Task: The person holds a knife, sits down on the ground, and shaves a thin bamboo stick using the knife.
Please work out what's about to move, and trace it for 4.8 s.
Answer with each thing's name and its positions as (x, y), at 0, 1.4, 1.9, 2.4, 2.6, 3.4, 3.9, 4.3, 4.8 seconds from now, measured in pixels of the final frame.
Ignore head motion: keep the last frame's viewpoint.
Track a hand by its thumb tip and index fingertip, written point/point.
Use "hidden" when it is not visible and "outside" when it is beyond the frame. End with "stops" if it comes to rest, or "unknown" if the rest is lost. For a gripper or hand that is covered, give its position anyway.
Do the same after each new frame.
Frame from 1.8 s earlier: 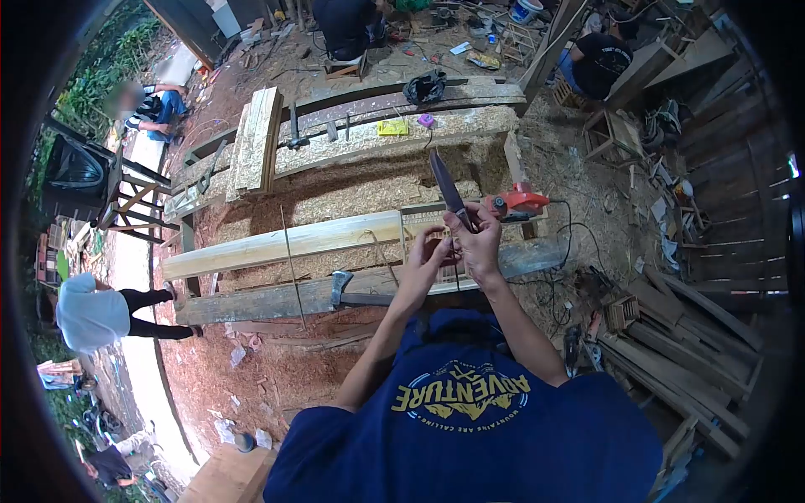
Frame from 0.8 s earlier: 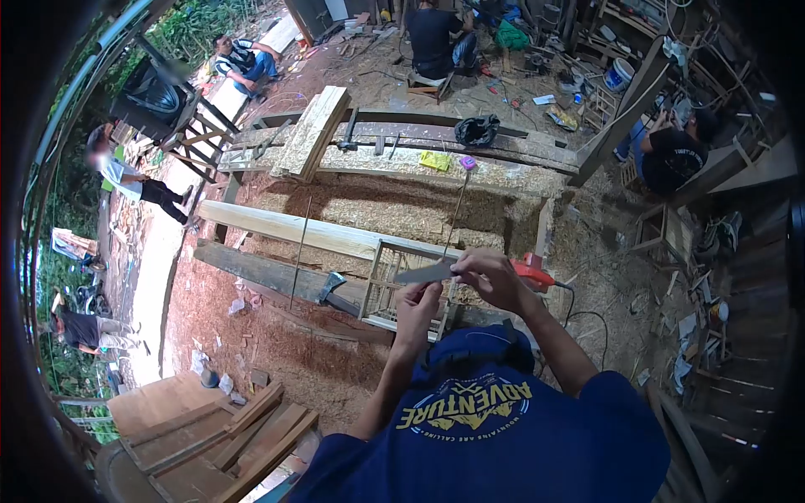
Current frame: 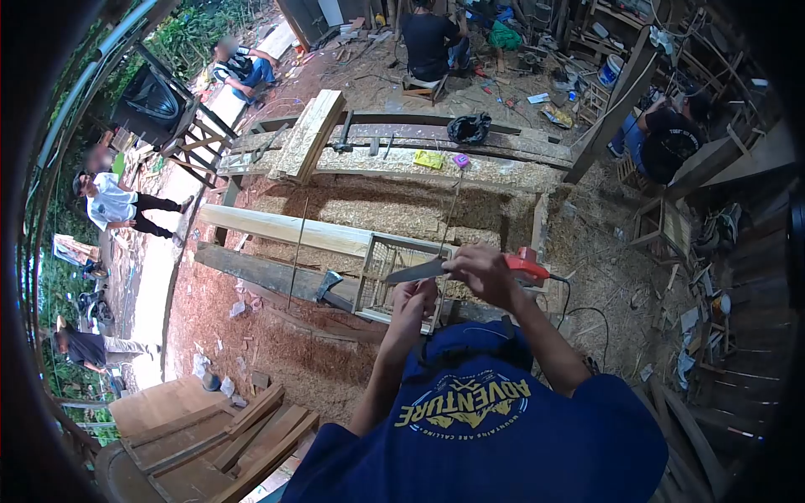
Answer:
steel knife: (425, 269) (412, 267) (425, 275) (433, 253) (470, 210) (440, 239) (405, 259) (413, 270) (420, 265)
thin bamboo stick: (448, 226) (429, 223) (446, 235) (428, 225) (418, 240) (396, 225) (409, 227) (424, 233) (427, 240)
left hand: (429, 278)/(436, 263) (419, 265)/(424, 250) (434, 278)/(434, 263) (420, 270)/(426, 264) (408, 280)/(415, 272) (396, 260)/(399, 248) (406, 264)/(406, 246) (412, 273)/(416, 259) (420, 276)/(424, 264)
right hand: (457, 264)/(456, 262) (431, 272)/(438, 264) (445, 276)/(451, 266) (448, 256)/(459, 248) (474, 219)/(483, 217) (447, 250)/(452, 239) (419, 268)/(421, 249) (422, 278)/(420, 258) (432, 273)/(432, 252)

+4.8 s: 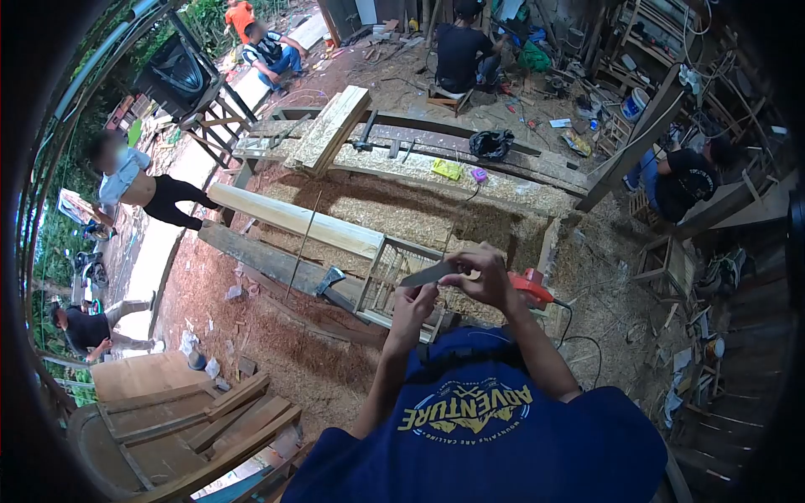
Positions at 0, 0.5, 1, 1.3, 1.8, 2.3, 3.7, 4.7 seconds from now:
steel knife: (434, 273) (487, 222) (434, 272) (441, 280) (524, 229) (430, 321) (413, 310) (441, 281)
thin bamboo stick: (444, 249) (427, 237) (454, 239) (461, 243) (438, 258) (455, 280) (402, 286) (403, 276)
left hand: (432, 284)/(438, 272) (421, 278)/(426, 261) (438, 274)/(444, 260) (441, 285)/(445, 272) (429, 294)/(432, 278) (433, 317)/(439, 301) (389, 325)/(396, 306) (400, 302)/(408, 294)
right hand: (445, 282)/(448, 261) (489, 227)/(488, 230) (443, 283)/(446, 265) (449, 290)/(453, 269) (517, 237)/(522, 228) (439, 328)/(457, 309) (414, 319)/(447, 310) (441, 306)/(457, 293)

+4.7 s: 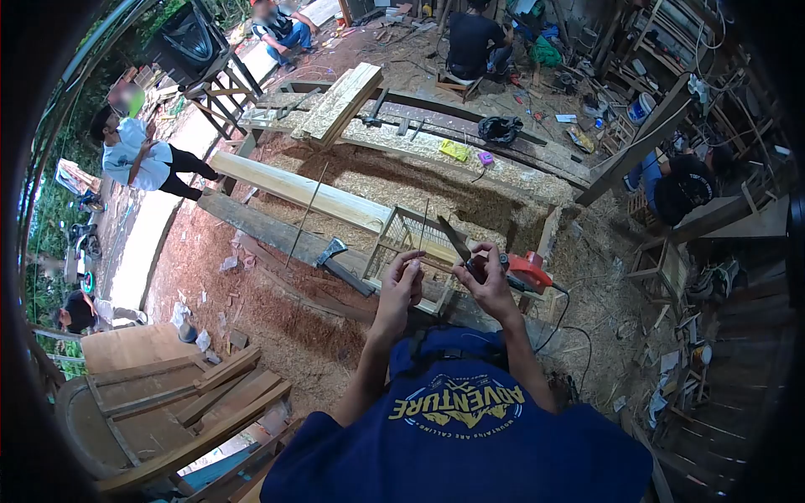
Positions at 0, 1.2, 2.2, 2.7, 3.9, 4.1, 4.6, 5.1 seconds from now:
steel knife: (458, 244) (466, 248) (413, 270) (422, 279) (424, 267) (433, 253) (435, 240) (436, 252)
thin bamboo stick: (421, 236) (433, 256) (425, 244) (439, 249) (443, 235) (431, 245) (426, 257) (409, 256)
left hand: (418, 262)/(425, 255) (426, 287)/(431, 271) (419, 270)/(422, 258) (425, 280)/(431, 265) (429, 266)/(434, 247) (419, 277)/(426, 257) (415, 274)/(418, 263) (402, 281)/(407, 268)
right hand: (458, 269)/(472, 257) (473, 258)/(473, 246) (432, 278)/(438, 264) (436, 289)/(445, 274) (440, 275)/(448, 262) (447, 262)/(454, 253) (432, 256)/(442, 238) (442, 260)/(450, 255)

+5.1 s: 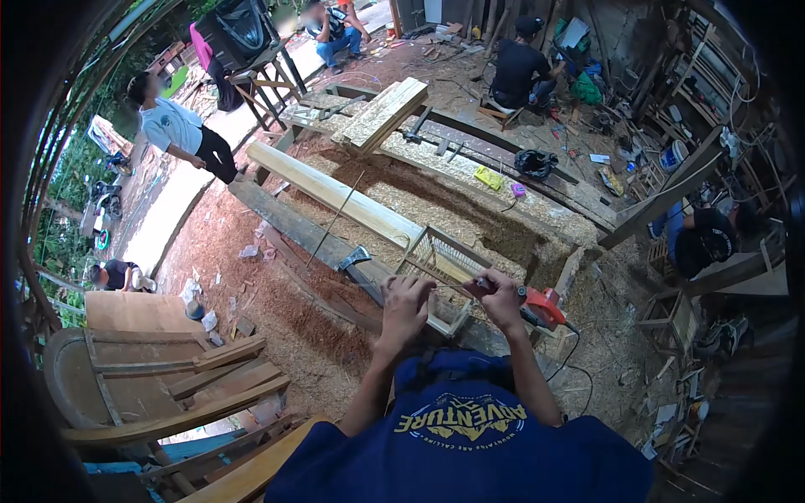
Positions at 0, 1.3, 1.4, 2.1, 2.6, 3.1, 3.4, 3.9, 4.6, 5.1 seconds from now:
steel knife: (463, 277) (487, 262) (483, 263) (452, 279) (452, 287) (551, 242) (461, 271) (534, 241) (503, 254) (466, 284)
thin bamboo stick: (436, 277) (453, 210) (453, 212) (475, 251) (493, 244) (465, 245) (474, 250) (507, 245) (489, 234) (487, 249)
left hand: (426, 299)/(433, 288) (457, 259)/(464, 259) (452, 261)/(459, 261) (460, 286)/(463, 289) (461, 294)/(465, 288) (442, 292)/(449, 294) (463, 277)/(467, 281) (470, 296)/(477, 301) (465, 287)/(474, 290) (470, 285)/(476, 290)
right hand: (467, 285)/(476, 281) (475, 290)/(473, 291) (479, 288)/(475, 287) (469, 295)/(475, 281) (467, 299)/(477, 285) (554, 264)/(561, 256) (477, 287)/(481, 275) (541, 252)/(548, 246) (511, 270)/(522, 261) (484, 299)/(490, 285)

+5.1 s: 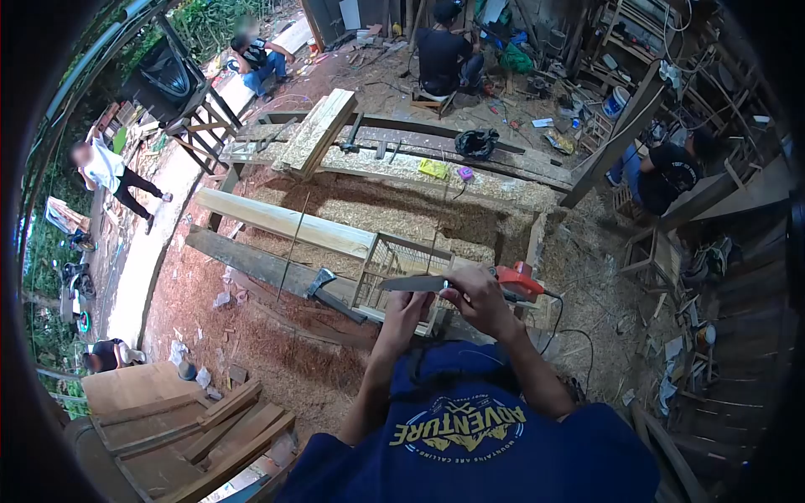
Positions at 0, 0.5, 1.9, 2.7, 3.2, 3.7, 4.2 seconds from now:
steel knife: (421, 284) (456, 245) (422, 258) (431, 288) (503, 356) (523, 345) (525, 359)
thin bamboo stick: (434, 243) (433, 256) (422, 256) (372, 293) hidden hidden hidden
left hand: (426, 284)/(434, 287) (420, 308)/(427, 306) (413, 293)/(415, 297) (363, 305)/(368, 307) (437, 338)/(437, 337) (491, 344)/(490, 343) (510, 343)/(508, 340)
right hand: (443, 295)/(446, 279) (467, 260)/(476, 248) (416, 274)/(418, 280) (414, 306)/(414, 315) (485, 366)/(482, 371) (515, 347)/(515, 353) (519, 360)/(514, 367)

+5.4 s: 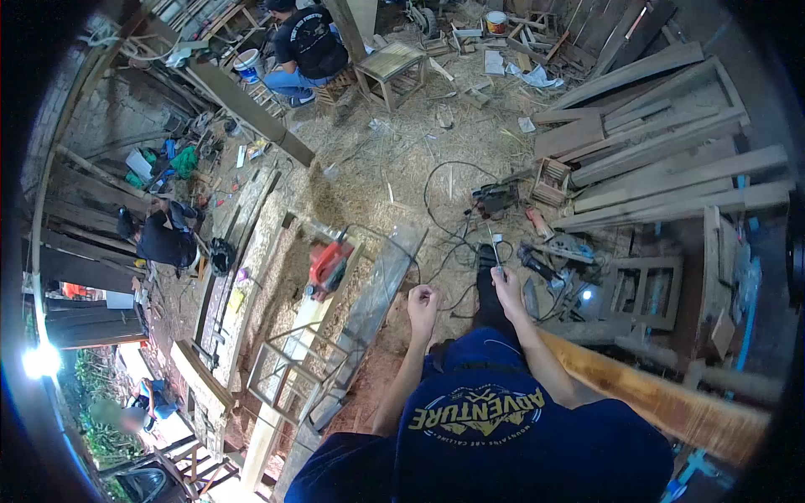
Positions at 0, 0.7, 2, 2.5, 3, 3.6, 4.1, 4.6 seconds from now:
steel knife: (496, 254) (481, 120) (435, 136) (427, 142) (421, 116) (414, 120) (425, 103) (424, 100)
thin bamboo stick: hidden hidden (419, 133) (414, 127) (406, 124) stops
long pale bamboo strip: (390, 192) (390, 192) (390, 192) (390, 192) (422, 135) (415, 126) (420, 132) (424, 113)
left hand: (433, 292)/(431, 290) (428, 143)/(428, 144) (414, 135)/(414, 135) (411, 125)/(411, 126) (407, 126)/(407, 127) (408, 123)/(410, 124) stops
right hand: (494, 269)/(492, 276) (478, 125)/(480, 136) (432, 140)/(434, 139) (430, 149)/(431, 146) (416, 127)/(421, 125) (410, 133)/(416, 129) (417, 113)/(419, 113) (417, 111)/(423, 111)

